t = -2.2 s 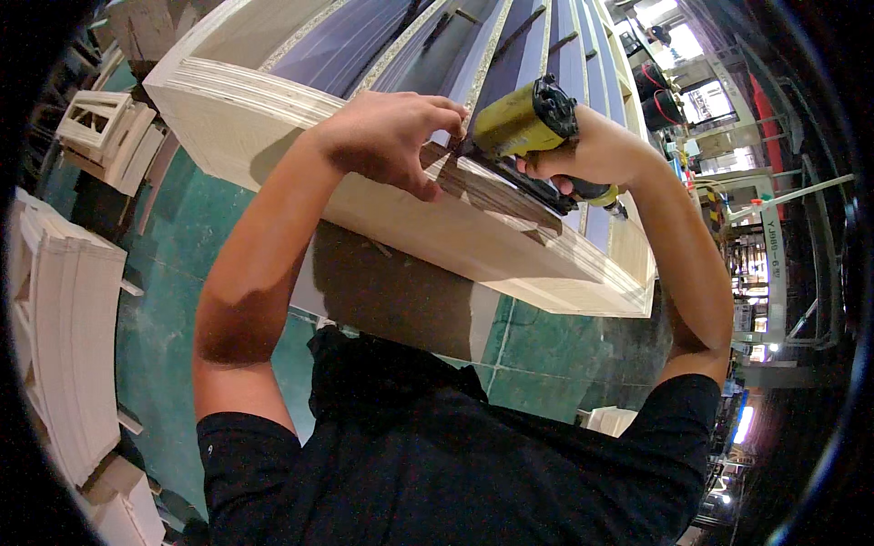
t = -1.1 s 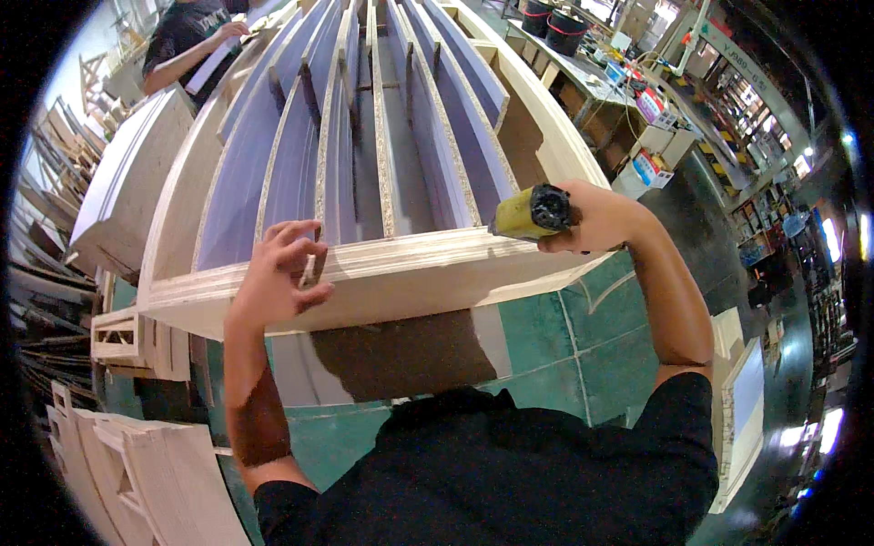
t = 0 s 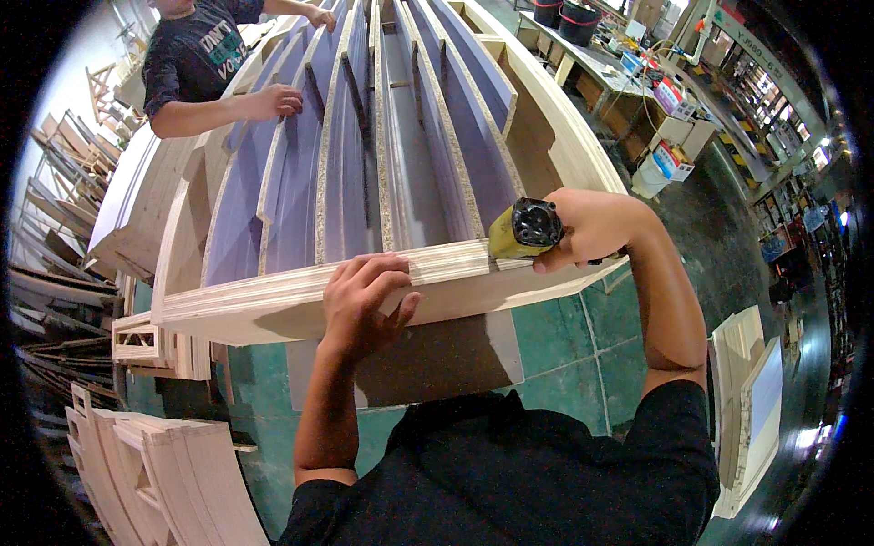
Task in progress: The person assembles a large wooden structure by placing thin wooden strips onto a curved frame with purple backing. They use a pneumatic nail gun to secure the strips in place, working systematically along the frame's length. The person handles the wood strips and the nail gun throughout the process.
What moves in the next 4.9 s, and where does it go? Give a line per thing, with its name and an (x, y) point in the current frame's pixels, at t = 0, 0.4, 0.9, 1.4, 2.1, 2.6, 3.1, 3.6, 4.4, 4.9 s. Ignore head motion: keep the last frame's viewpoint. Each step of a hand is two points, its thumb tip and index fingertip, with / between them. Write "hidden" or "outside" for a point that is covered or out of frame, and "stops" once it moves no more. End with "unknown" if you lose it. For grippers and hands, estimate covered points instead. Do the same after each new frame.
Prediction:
yellow pneumatic nail gun: (526, 231) (526, 225) (528, 228) (523, 233) (516, 238) (523, 220) (277, 218) (265, 235) stops
left hand: (413, 293)/(403, 283) (412, 291)/(404, 284) (411, 293)/(402, 283) (259, 256)/(242, 241) (261, 265)/(243, 254) (266, 314)/(256, 251) (269, 314)/(264, 256) (269, 312)/(266, 251) (271, 306)/(262, 257) (271, 311)/(269, 248)
right hand: (549, 274)/(540, 254) (547, 267)/(537, 250) (545, 266)/(530, 244) (548, 270)/(529, 246) (541, 275)/(525, 249) (541, 262)/(514, 216) (288, 257)/(286, 233) (279, 264)/(278, 251) stops

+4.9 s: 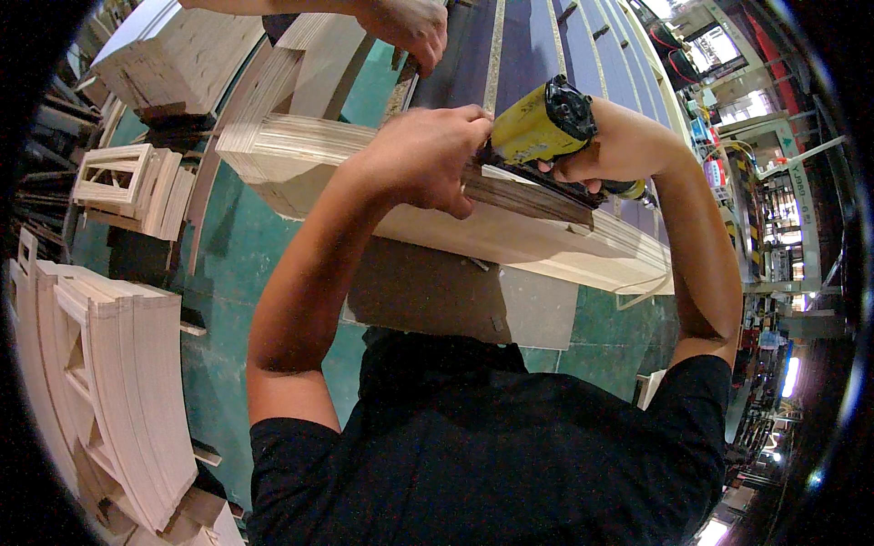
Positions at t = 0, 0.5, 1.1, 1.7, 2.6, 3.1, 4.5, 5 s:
yellow pneumatic nail gun: (546, 132) (547, 131) (551, 135) (569, 159) (477, 90) (463, 90) (461, 89) (474, 98)
left hand: (456, 205)/(488, 132) (452, 205)/(490, 137) (450, 210)/(480, 132) (443, 208)/(476, 126) (393, 192)/(417, 102) (403, 190)/(411, 113) (401, 190)/(419, 109) (399, 189)/(419, 100)
right hand: (562, 179)/(538, 152) (563, 178)/(540, 153) (560, 180)/(546, 161) (578, 209)/(557, 176) (498, 141)/(472, 118) (482, 137)/(460, 119) (477, 141)/(459, 123) (491, 150)/(472, 130)

